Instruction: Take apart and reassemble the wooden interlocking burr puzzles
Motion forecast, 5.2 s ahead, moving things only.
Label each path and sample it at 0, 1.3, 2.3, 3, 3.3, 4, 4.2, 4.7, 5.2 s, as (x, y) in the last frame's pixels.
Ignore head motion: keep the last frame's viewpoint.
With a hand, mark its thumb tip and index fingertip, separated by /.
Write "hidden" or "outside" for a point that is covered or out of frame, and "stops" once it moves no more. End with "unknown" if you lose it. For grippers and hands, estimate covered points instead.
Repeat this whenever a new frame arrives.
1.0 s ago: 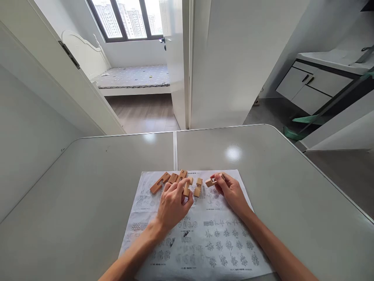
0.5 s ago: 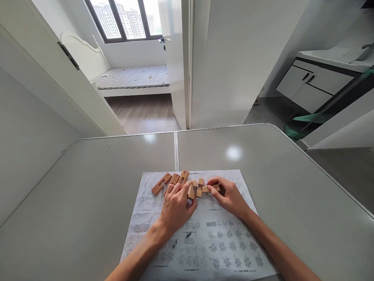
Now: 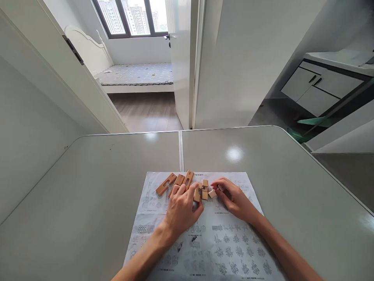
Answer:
flat reddish wooden piece with side notch: (165, 184) (169, 181) (169, 186) (170, 187) (166, 184) hidden hidden hidden (158, 205)
flat reddish wooden piece with side notch: (178, 182) (178, 182) (178, 182) (176, 189) (171, 186) (171, 183) (171, 183) (166, 205) (164, 210)
flat wooden piece with closed slot: (188, 180) (188, 180) (188, 180) (185, 185) (178, 186) (176, 182) (175, 181) (173, 204) (170, 220)
light wooden notched block: (198, 193) (197, 193) (197, 193) (192, 190) (185, 186) (181, 184) (181, 181) (182, 176) (182, 180)
light wooden notched block: (205, 190) (205, 190) (205, 190) (198, 193) (191, 188) (187, 185) (187, 183) (188, 174) (187, 180)
light wooden notched block with dark mark: (216, 191) (216, 197) (215, 198) (202, 198) (195, 192) (194, 184) (193, 181) (192, 175) (193, 183)
left hand: (197, 198)/(200, 185) (164, 173)/(164, 179) (167, 175)/(167, 182) (169, 177)/(170, 183) (163, 174)/(165, 179) (174, 183)/(176, 175) (174, 184)/(176, 175) (170, 206)/(172, 194) (156, 195)/(158, 193)
right hand: (217, 190)/(212, 190) (218, 184)/(217, 187) (205, 207)/(204, 183) (189, 202)/(185, 178) (183, 197)/(176, 176) (181, 190)/(174, 179) (181, 188)/(175, 177) (182, 205)/(175, 191) (178, 225)/(169, 213)

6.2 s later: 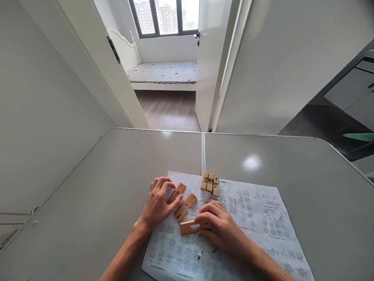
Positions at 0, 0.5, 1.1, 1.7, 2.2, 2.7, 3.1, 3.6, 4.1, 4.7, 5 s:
left hand: (179, 194)/(175, 190) (179, 195)/(174, 193) (176, 190)/(174, 192) (176, 190)/(175, 189) (176, 190)/(175, 187) (176, 191)/(175, 187) (176, 190)/(176, 185) (184, 207)/(180, 203) (185, 213)/(182, 205) (184, 209)/(180, 204) (184, 209)/(180, 204)

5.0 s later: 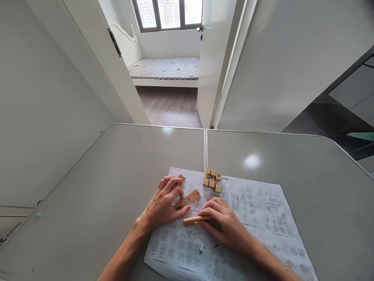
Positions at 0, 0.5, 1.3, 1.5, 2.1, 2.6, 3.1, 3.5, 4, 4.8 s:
flat reddish wooden piece with side notch: (188, 199) (188, 197) (188, 197) (190, 197) (184, 189) (188, 190) (197, 197) (199, 198) (201, 204) (203, 204)
flat wooden piece with closed slot: (198, 220) (198, 220) (197, 219) (198, 219) (204, 211) (209, 195) (212, 192) (212, 195) stops
left hand: (186, 204)/(182, 199) (186, 201)/(182, 200) (186, 198)/(183, 202) (185, 197)/(184, 200) (180, 192)/(181, 193) (185, 192)/(186, 198) (195, 203)/(197, 207) (198, 206)/(200, 209) (200, 208)/(200, 214) (200, 209)/(200, 215)
right hand: (202, 221)/(199, 220) (201, 221)/(199, 221) (202, 220)/(199, 221) (202, 220)/(201, 222) (208, 213)/(207, 215) (217, 201)/(210, 201) (218, 201)/(209, 189) (216, 203)/(206, 189) (214, 206)/(206, 192) (216, 206)/(207, 189)

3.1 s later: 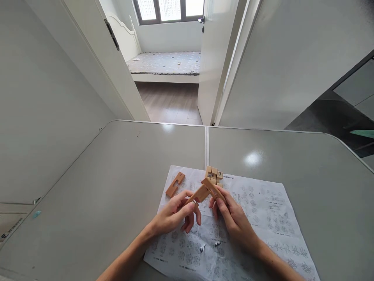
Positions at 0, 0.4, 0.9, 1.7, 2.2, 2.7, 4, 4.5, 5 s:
flat reddish wooden piece with side notch: (198, 196) (200, 197) (202, 203) stops
flat wooden piece with closed slot: (213, 190) (213, 194) (213, 197) (215, 196) (215, 196) (214, 197) (211, 200) stops
left hand: (195, 202)/(197, 206) (198, 205)/(200, 208) (201, 208)/(201, 213) stops
right hand: (219, 200)/(210, 188) (217, 202)/(207, 188) (215, 206)/(206, 191) (218, 205)/(208, 188) (217, 206)/(209, 188) (216, 207)/(208, 189) (213, 214)/(206, 191) stops

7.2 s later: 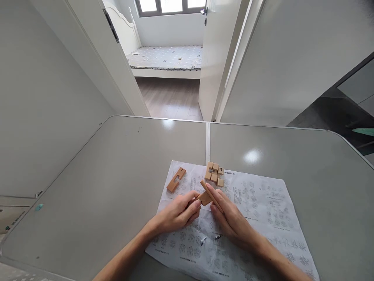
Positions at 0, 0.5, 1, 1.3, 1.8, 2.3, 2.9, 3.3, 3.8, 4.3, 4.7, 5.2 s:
right hand: (213, 207)/(205, 184) (213, 207)/(205, 183) (213, 206)/(205, 184) (212, 207)/(205, 184) (212, 207)/(204, 184) (212, 207)/(203, 185) (212, 207)/(202, 187) stops

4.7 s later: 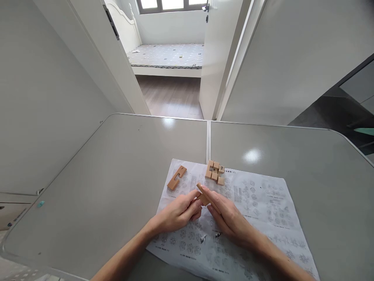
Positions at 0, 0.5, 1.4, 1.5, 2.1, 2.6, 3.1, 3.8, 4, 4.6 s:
flat reddish wooden piece with side notch: (203, 200) (203, 199) (209, 194) (209, 195) (208, 191) (208, 191) (209, 192) (211, 191) (210, 190) (169, 165)
flat wooden piece with closed slot: (208, 197) (207, 196) (202, 198) (202, 198) (206, 198) (204, 198) (204, 197) (205, 196) (205, 196) (168, 168)
left hand: (202, 201)/(199, 211) (203, 201)/(198, 210) (202, 202)/(198, 212) (202, 202)/(197, 211) (202, 200)/(201, 211) (203, 198)/(199, 210) (203, 199)/(199, 211) (205, 198)/(208, 205) (204, 197)/(205, 205) (168, 171)/(175, 176)

